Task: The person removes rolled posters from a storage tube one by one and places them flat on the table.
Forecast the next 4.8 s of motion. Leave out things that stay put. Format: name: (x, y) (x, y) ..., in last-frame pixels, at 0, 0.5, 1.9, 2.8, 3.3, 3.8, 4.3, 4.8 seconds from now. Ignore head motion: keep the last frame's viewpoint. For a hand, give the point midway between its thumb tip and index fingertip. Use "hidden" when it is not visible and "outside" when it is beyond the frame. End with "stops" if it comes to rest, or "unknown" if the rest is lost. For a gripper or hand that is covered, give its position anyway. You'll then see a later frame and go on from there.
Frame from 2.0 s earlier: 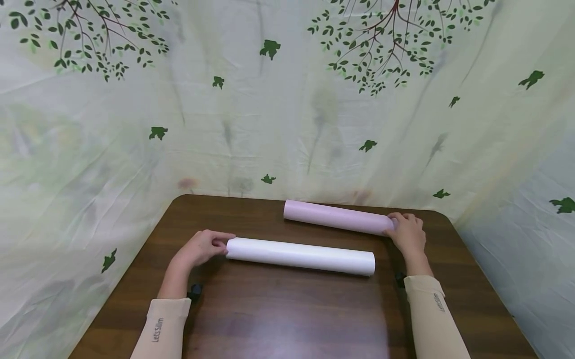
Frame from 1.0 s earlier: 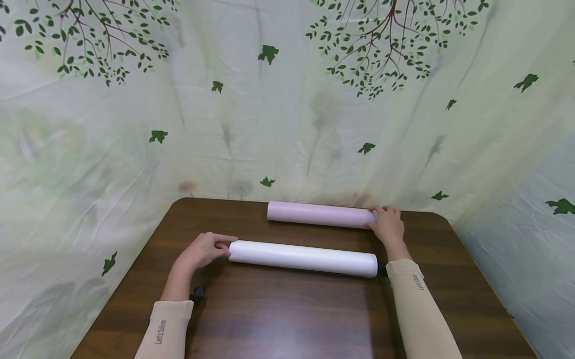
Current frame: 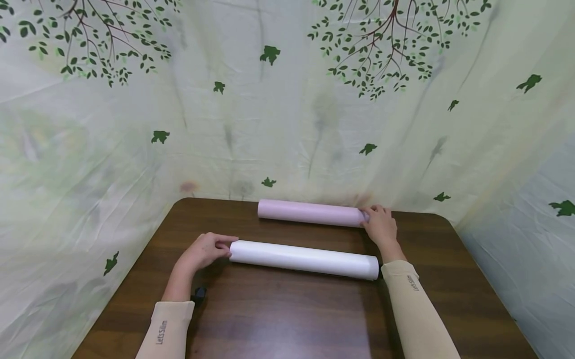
racing poster with white back: (304, 259) (304, 259) (301, 260) (298, 262) (296, 268) (303, 278) (311, 287) (313, 289)
left hand: (226, 247) (226, 246) (247, 247) (252, 262) (257, 277) (274, 290) (292, 303) (306, 294)
right hand: (352, 215) (354, 213) (345, 266) (344, 256) (340, 250) (332, 248) (322, 252) (315, 259)

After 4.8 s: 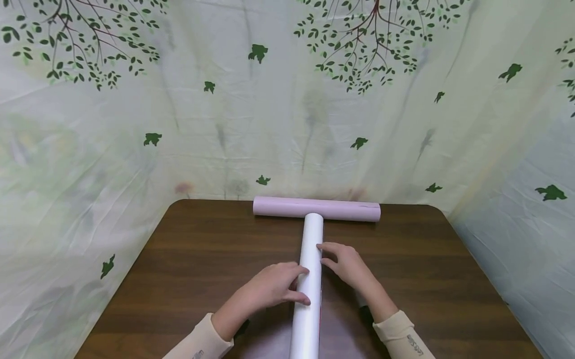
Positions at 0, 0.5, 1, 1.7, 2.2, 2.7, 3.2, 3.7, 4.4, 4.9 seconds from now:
racing poster with white back: (309, 282) (303, 283) (298, 285) (297, 285) (301, 284) (306, 284) (306, 286) (308, 286) stops
left hand: (302, 288) (309, 274) (303, 278) (306, 277) (304, 274) (305, 277) (299, 274) (300, 277) (291, 280) (293, 278)
right hand: (311, 253) (304, 255) (302, 262) (299, 271) (307, 269) (315, 266) (316, 267) (319, 266) (326, 264) (324, 268)

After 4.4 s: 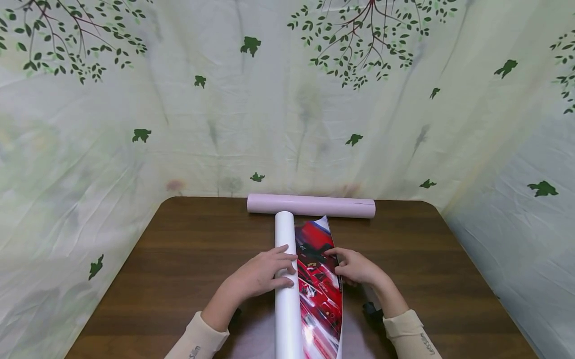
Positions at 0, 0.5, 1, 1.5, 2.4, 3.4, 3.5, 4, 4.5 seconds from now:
left hand: (286, 279) (288, 277) (282, 281) (281, 285) (273, 281) (270, 272) (269, 272) (265, 272) (260, 268)
right hand: (321, 263) (319, 266) (323, 264) (323, 270) (334, 266) (344, 264) (345, 263) (350, 263) (359, 261)

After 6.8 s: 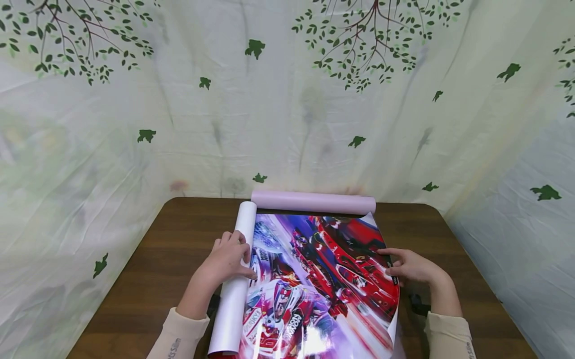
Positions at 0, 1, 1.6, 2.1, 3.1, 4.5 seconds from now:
left hand: (243, 269) (235, 270) (225, 269) (209, 257) (205, 253) (189, 250)
right hand: (373, 262) (387, 260) (388, 260) (394, 265) (399, 263) (417, 265)

